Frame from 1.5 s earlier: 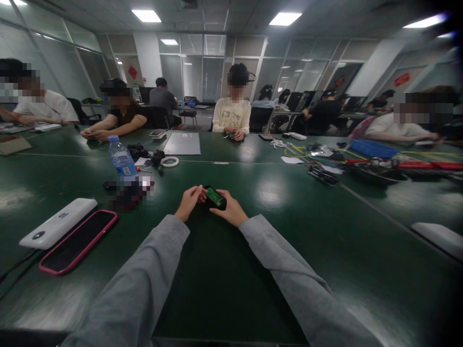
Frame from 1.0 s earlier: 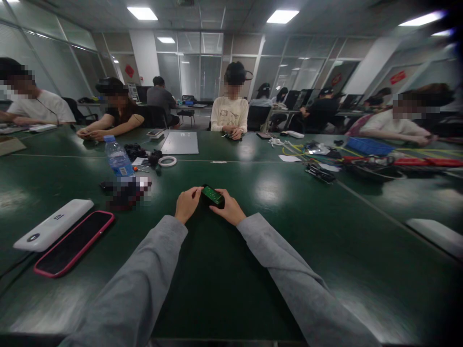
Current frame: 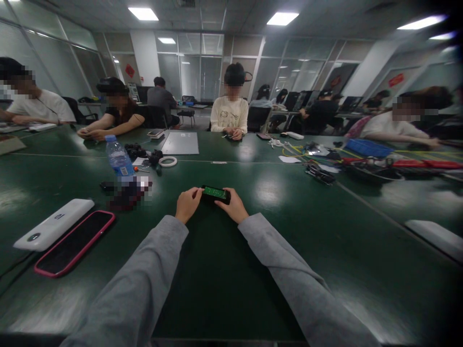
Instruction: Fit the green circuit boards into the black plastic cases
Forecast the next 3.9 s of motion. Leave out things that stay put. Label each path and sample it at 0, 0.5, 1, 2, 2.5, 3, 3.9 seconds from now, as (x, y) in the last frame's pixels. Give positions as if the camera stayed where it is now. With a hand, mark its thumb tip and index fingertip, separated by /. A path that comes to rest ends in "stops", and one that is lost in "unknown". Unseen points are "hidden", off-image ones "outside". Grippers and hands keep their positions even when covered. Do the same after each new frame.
green circuit board with small screen: (215, 193) (215, 192) (213, 191) (215, 186) (210, 191) (206, 195) (203, 193)
black plastic case: (216, 196) (217, 195) (216, 194) (219, 192) (212, 192) (220, 183) (222, 188)
left hand: (202, 190)/(204, 190) (203, 191)/(205, 191) (202, 189)/(203, 185) (210, 189)/(211, 186) (199, 185)/(210, 186) (196, 183)/(208, 186) (193, 183)/(208, 186)
right hand: (216, 203)/(222, 189) (218, 201)/(224, 190) (218, 200)/(223, 188) (214, 197)/(221, 188) (209, 203)/(216, 186) (223, 194)/(227, 178) (216, 198)/(226, 187)

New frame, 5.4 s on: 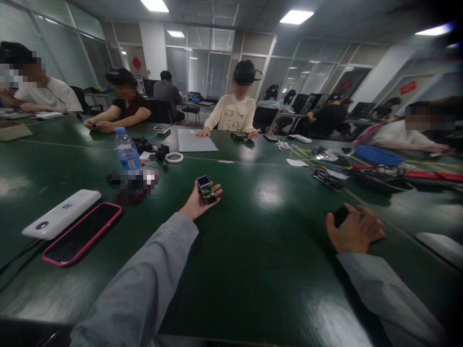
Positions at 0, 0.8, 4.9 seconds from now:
left hand: (198, 180)/(212, 183) (192, 180)/(209, 183) (208, 181)/(220, 185)
right hand: (331, 214)/(348, 204) (206, 200)/(200, 188) unknown

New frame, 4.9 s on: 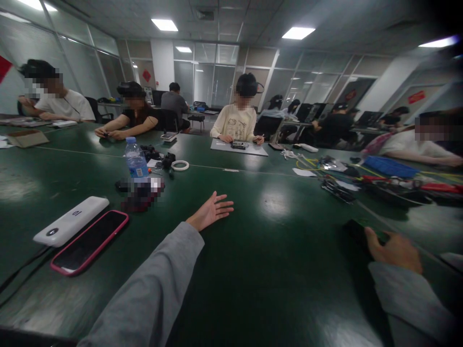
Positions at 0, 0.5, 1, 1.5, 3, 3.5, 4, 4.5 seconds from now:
green circuit board with small screen: hidden hidden (336, 219) (219, 198) (224, 196) hidden hidden hidden
black plastic case: (361, 237) (342, 227) (332, 222) (219, 201) (229, 200) (218, 204) stops
left hand: (215, 192)/(227, 196) (211, 190)/(226, 196) (211, 191)/(224, 195) (220, 195)/(218, 192) (217, 192)/(221, 195) (207, 188)/(224, 194) stops

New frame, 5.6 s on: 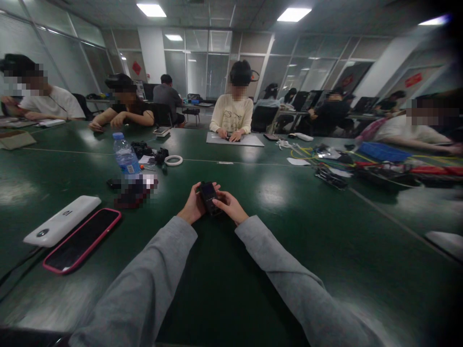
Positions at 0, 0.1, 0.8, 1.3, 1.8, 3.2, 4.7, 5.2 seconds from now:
black plastic case: (210, 199) (211, 199) (216, 198) (220, 192) (220, 192) (213, 196) stops
left hand: (202, 182)/(217, 183) (203, 183)/(218, 184) (205, 182)/(219, 187) (220, 197)/(217, 188) (218, 197)/(214, 185) (202, 183)/(220, 190) (205, 183)/(220, 188) (206, 184)/(219, 188)
right hand: (214, 201)/(216, 194) (215, 202)/(216, 193) (219, 200)/(222, 193) (225, 194)/(229, 191) (224, 195)/(228, 192) (215, 198)/(219, 193) (214, 204)/(214, 187) (213, 203)/(215, 188)

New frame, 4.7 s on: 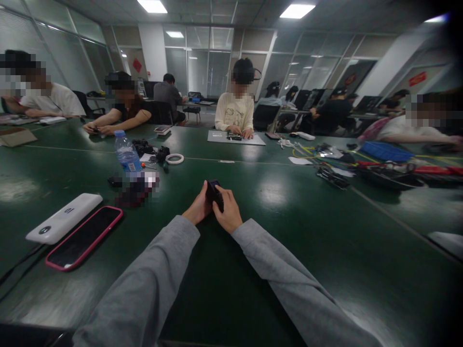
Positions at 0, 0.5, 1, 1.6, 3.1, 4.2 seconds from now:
black plastic case: (215, 196) (216, 196) (215, 195) (225, 189) (253, 192) (350, 218)
left hand: (207, 182)/(222, 187) (208, 183)/(221, 187) (206, 182)/(221, 187) (200, 182)/(217, 186) (200, 182)/(216, 187) (195, 185)/(210, 187)
right hand: (216, 203)/(216, 186) (216, 201)/(218, 187) (217, 201)/(217, 187) (232, 191)/(231, 178) (252, 195)/(259, 185) (325, 215)/(334, 200)

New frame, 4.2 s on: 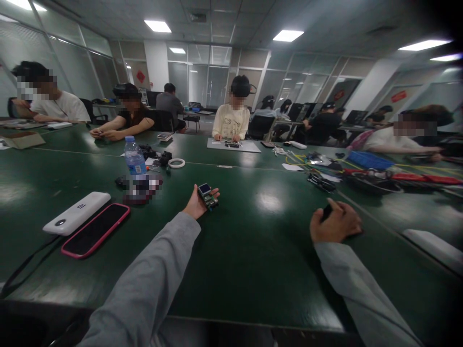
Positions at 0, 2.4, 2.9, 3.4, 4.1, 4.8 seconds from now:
green circuit board with small screen: (208, 197) hidden (346, 206) (347, 208) (338, 207) (342, 209)

